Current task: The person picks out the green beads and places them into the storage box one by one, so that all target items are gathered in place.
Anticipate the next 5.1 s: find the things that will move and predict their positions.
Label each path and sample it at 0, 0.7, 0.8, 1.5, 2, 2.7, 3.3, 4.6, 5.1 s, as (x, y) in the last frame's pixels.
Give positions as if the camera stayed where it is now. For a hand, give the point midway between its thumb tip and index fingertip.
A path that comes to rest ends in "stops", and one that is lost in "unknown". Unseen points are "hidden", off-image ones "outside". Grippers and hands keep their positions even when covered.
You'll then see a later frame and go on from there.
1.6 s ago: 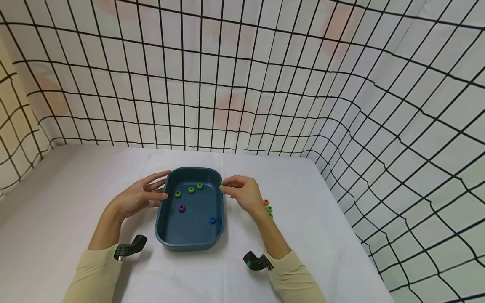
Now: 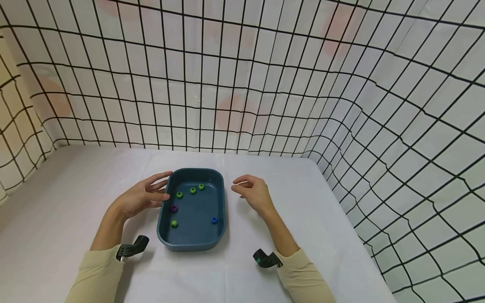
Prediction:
orange bead: (268, 203) (268, 203) (268, 203) (268, 203) (266, 202) (266, 202) (258, 191) (220, 196) (217, 198)
right hand: (236, 185) (259, 187) (261, 188) (268, 197) (269, 199) (269, 199) (261, 191) (223, 194) (219, 196)

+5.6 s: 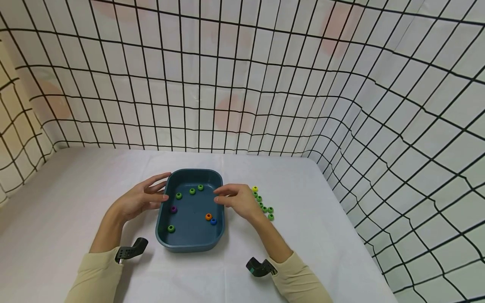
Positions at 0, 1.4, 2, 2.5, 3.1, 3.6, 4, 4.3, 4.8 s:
right hand: (219, 196) (252, 179) (263, 181) (264, 181) (259, 185) (257, 188) stops

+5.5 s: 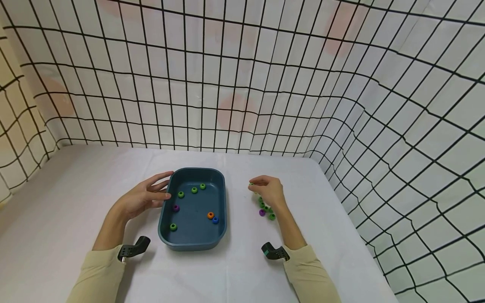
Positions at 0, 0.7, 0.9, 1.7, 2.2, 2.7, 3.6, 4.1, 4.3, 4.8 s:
green bead: (251, 184) (240, 187) (238, 187) (223, 193) (219, 197) (220, 197) (175, 219) stops
right hand: (253, 184) (242, 186) (240, 186) (225, 192) (222, 195) (222, 195) (222, 195) (222, 195) (223, 195) (229, 193)

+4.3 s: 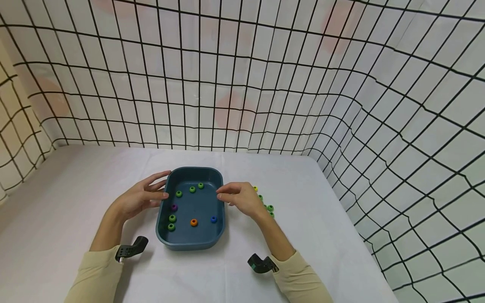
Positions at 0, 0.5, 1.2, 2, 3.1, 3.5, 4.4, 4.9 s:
right hand: (221, 194) (226, 192) (241, 186) (261, 187) (261, 195) (261, 196) (260, 197) (258, 192)

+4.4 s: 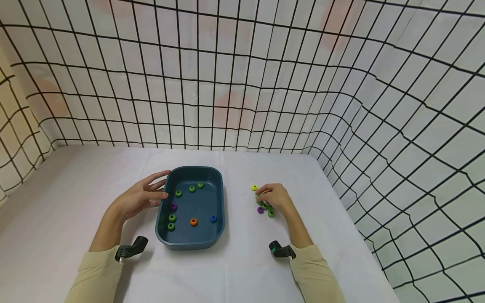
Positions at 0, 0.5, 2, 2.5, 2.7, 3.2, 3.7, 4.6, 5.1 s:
green bead: (258, 198) (255, 191) (231, 189) (227, 193) (226, 193) (225, 191) (217, 193) (209, 214) (209, 214)
right hand: (260, 196) (258, 192) (233, 189) (228, 192) (228, 192) (227, 191) (220, 193) (219, 194) (229, 189)

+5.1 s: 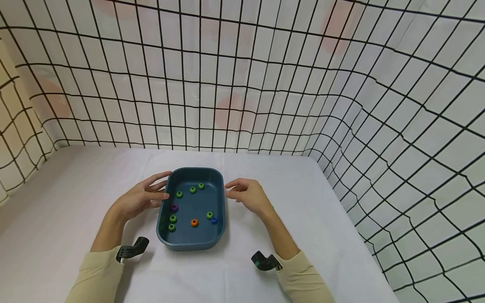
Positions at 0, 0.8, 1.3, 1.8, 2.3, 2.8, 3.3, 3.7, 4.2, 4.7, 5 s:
green bead: (271, 208) (271, 208) (271, 208) (271, 208) (270, 208) (270, 207) (268, 200) (253, 192) (231, 191) (217, 198) (216, 199)
right hand: (230, 190) (256, 184) (265, 187) (271, 197) (273, 206) (273, 207) (270, 199) (255, 193) (234, 191) (220, 198) (218, 200)

